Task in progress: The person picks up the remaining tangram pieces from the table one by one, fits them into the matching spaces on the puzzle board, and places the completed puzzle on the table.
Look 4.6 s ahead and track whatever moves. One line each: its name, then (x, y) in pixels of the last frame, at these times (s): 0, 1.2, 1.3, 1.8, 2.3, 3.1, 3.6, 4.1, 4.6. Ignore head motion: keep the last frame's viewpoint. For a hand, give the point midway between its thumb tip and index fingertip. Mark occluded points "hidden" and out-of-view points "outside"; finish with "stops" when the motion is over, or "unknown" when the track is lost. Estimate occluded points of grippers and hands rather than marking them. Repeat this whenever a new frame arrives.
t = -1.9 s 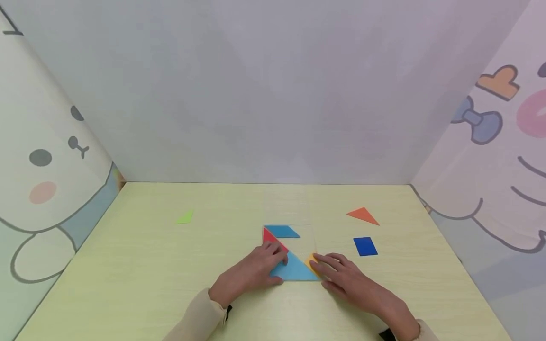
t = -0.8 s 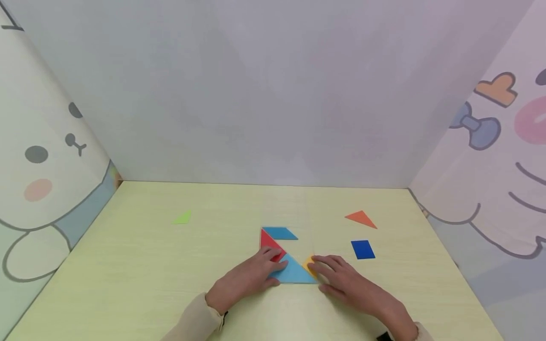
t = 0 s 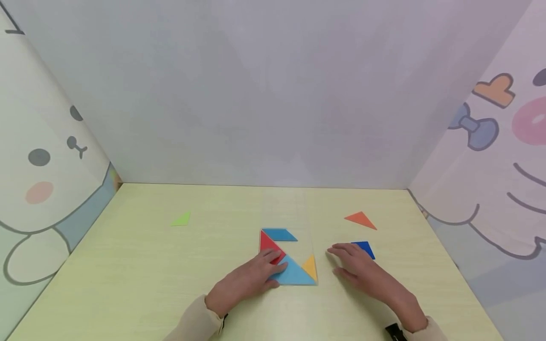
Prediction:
dark blue square tangram piece: (364, 248) (361, 253) (361, 252) (363, 253) (364, 254) (366, 257) stops
right hand: (333, 265) (357, 257) (359, 257) (360, 257) (361, 259) (363, 258) stops

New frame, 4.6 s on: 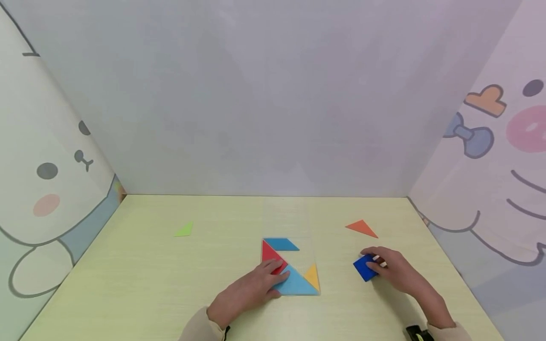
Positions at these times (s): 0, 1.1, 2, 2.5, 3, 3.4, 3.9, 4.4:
dark blue square tangram piece: (368, 267) (349, 257) (335, 256) (326, 256) (316, 257) (311, 258) (303, 262) (303, 263)
right hand: (368, 265) (351, 254) (337, 252) (327, 252) (316, 254) (311, 255) (303, 258) (302, 259)

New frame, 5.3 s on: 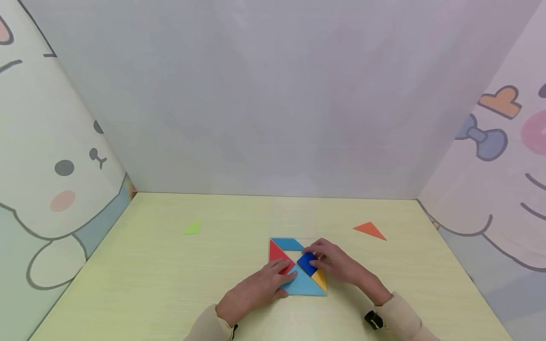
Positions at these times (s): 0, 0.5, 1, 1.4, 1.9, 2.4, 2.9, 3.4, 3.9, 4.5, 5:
right hand: (309, 262) (309, 267) (312, 274) (309, 282) stops

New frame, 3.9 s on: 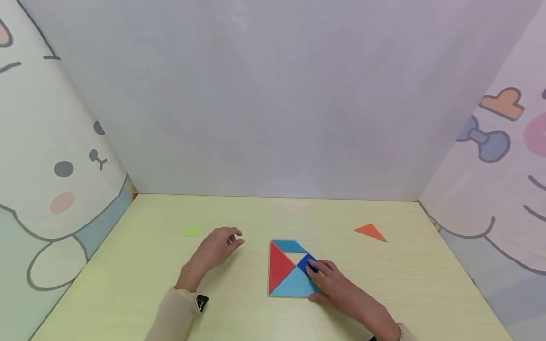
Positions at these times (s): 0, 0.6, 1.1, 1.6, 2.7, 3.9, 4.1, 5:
left hand: (240, 244) (220, 233) (206, 227) (195, 230) (190, 232) stops

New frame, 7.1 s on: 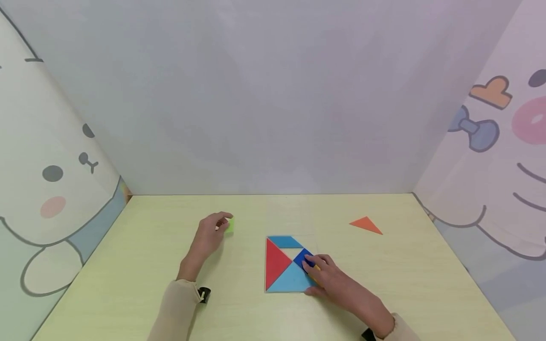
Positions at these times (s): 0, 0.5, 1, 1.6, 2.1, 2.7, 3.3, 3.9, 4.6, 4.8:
small lime green triangle tangram piece: (229, 227) (243, 231) (258, 235) (273, 240) (283, 244) (289, 248) (290, 249) (292, 252) stops
left hand: (227, 224) (243, 228) (260, 233) (276, 238) (285, 242) (291, 247) (293, 249) (296, 251) stops

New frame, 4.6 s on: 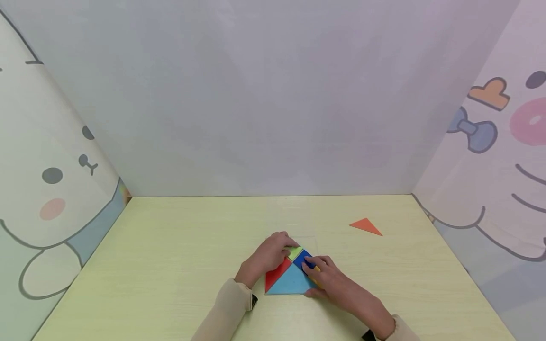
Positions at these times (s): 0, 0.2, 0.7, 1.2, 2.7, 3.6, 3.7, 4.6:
left hand: (295, 253) (295, 256) (296, 256) (296, 262) (298, 271) stops
right hand: (305, 283) (304, 283) (304, 283) (304, 283) (310, 274) (327, 253) (330, 250) (349, 237)

